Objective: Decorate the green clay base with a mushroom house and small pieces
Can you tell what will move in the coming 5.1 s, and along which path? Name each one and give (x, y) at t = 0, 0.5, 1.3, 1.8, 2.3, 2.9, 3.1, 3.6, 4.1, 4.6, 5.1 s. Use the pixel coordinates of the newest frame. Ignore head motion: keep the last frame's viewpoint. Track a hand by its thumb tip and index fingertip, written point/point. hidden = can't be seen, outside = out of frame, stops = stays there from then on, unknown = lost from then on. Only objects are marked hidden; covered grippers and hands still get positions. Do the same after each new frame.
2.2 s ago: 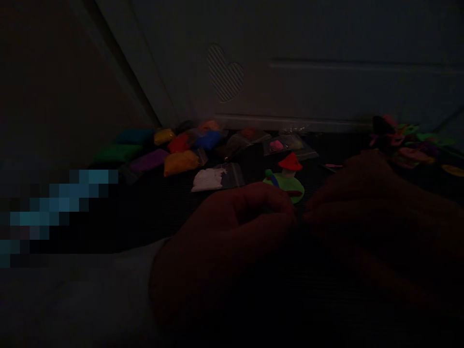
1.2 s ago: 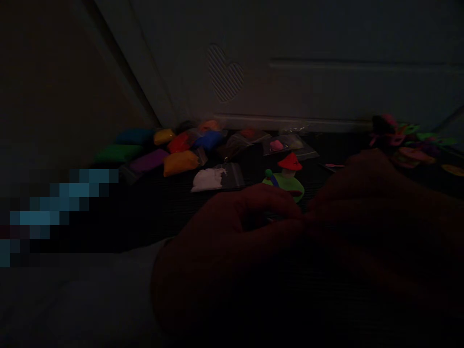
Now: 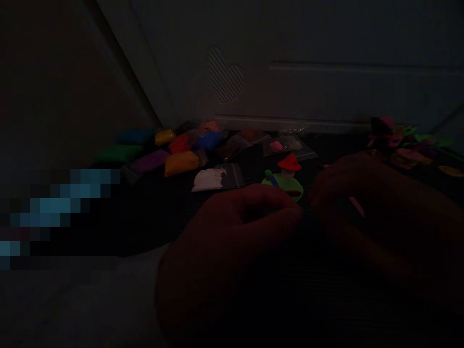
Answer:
left hand: (305, 210)/(304, 219) (305, 212)/(305, 216) (302, 212)/(305, 216) (292, 218)/(304, 204) (287, 217)/(296, 219) (293, 220)/(294, 219) (293, 223)/(291, 224) (293, 222)/(295, 223) (281, 217)/(293, 208) (267, 208)/(277, 211) (266, 216)/(274, 218)
right hand: (323, 214)/(317, 211) (315, 218)/(305, 210) (313, 215)/(302, 208) (310, 216)/(307, 213) (302, 226)/(302, 230) (301, 236)/(300, 234) (302, 234)/(299, 234) (304, 229)/(306, 233) (307, 216)/(305, 220) (308, 210)/(304, 211) (306, 237)/(292, 238)

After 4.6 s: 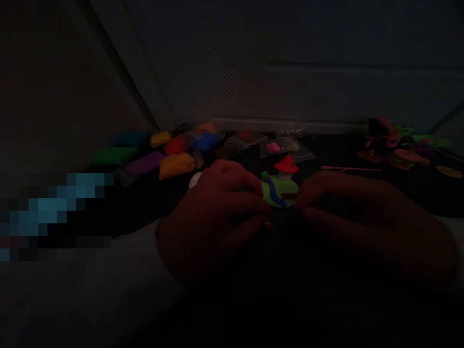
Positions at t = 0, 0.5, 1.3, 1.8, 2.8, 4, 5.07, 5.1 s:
small red and white clay mushroom: (268, 224) (268, 224) (261, 191) (256, 179) (255, 180) (260, 187) (282, 213) (282, 213)
left hand: (263, 212)/(273, 214) (262, 219)/(271, 221) (260, 194)/(258, 194) (254, 179)/(252, 182) (252, 178)/(254, 186) (260, 188)/(260, 188) (275, 217)/(281, 213) (275, 218)/(281, 214)
right hand: (305, 214)/(301, 215) (303, 241)/(289, 243) (315, 246)/(289, 247) (306, 242)/(293, 233) (311, 253)/(290, 237) (311, 243)/(290, 235) (292, 225)/(288, 231) (292, 225)/(287, 230)

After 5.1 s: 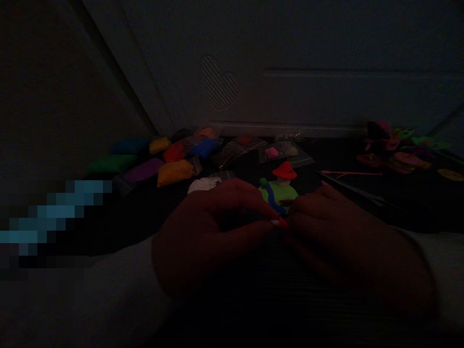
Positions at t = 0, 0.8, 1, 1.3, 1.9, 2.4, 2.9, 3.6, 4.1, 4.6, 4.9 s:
small red and white clay mushroom: (280, 222) (288, 231) stops
left hand: (273, 228)/(279, 224) (285, 236)/(292, 232) (284, 237)/(288, 231) (286, 237)/(289, 231) (285, 240)/(290, 237) (281, 235)/(286, 232) (283, 239)/(288, 233) (282, 237)/(287, 232) (280, 235)/(288, 232) (281, 237)/(285, 225) (284, 240)/(283, 232)
right hand: (291, 233)/(286, 238) (303, 229)/(300, 230) (299, 230)/(295, 232) (299, 235)/(296, 233) (301, 239)/(294, 231) (297, 241)/(292, 222) (296, 244)/(296, 233) (302, 243)/(296, 234) (293, 240)/(292, 230) (293, 237)/(291, 229) (296, 237)/(293, 231)

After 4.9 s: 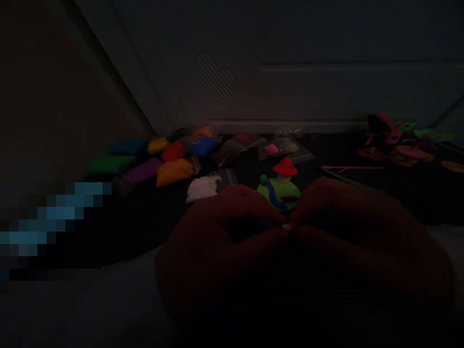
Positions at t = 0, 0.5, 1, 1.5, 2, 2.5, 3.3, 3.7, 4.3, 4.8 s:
small red and white clay mushroom: (289, 227) (288, 223) (291, 221) (297, 220) (295, 232) (294, 230) (292, 230) (289, 224) (291, 227) (291, 222)
left hand: (287, 237)/(286, 228) (287, 225)/(286, 219) (284, 225)/(288, 222) (283, 230)/(289, 228) (284, 238)/(285, 237) (284, 240)/(282, 236) (282, 237)/(280, 237) (282, 232)/(279, 227) (284, 227)/(283, 229) (286, 226)/(286, 225)
right hand: (299, 233)/(296, 227) (298, 237)/(292, 216) (298, 234)/(294, 220) (297, 230)/(292, 219) (295, 239)/(293, 232) (294, 240)/(293, 232) (293, 239)/(292, 232) (298, 238)/(291, 229) (300, 243)/(291, 221) (300, 243)/(288, 217)

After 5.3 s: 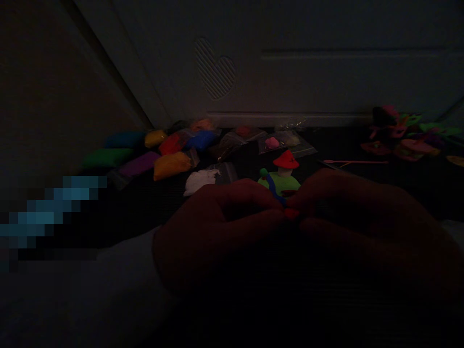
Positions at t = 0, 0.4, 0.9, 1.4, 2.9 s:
left hand: (286, 217)/(286, 218) (286, 219)/(286, 221) (291, 221)/(287, 221) (293, 221)/(288, 216) (270, 225)/(276, 214)
right hand: (301, 232)/(290, 210) (299, 228)/(291, 207) (300, 232)/(290, 213) (297, 228)/(291, 214) (303, 237)/(291, 237)

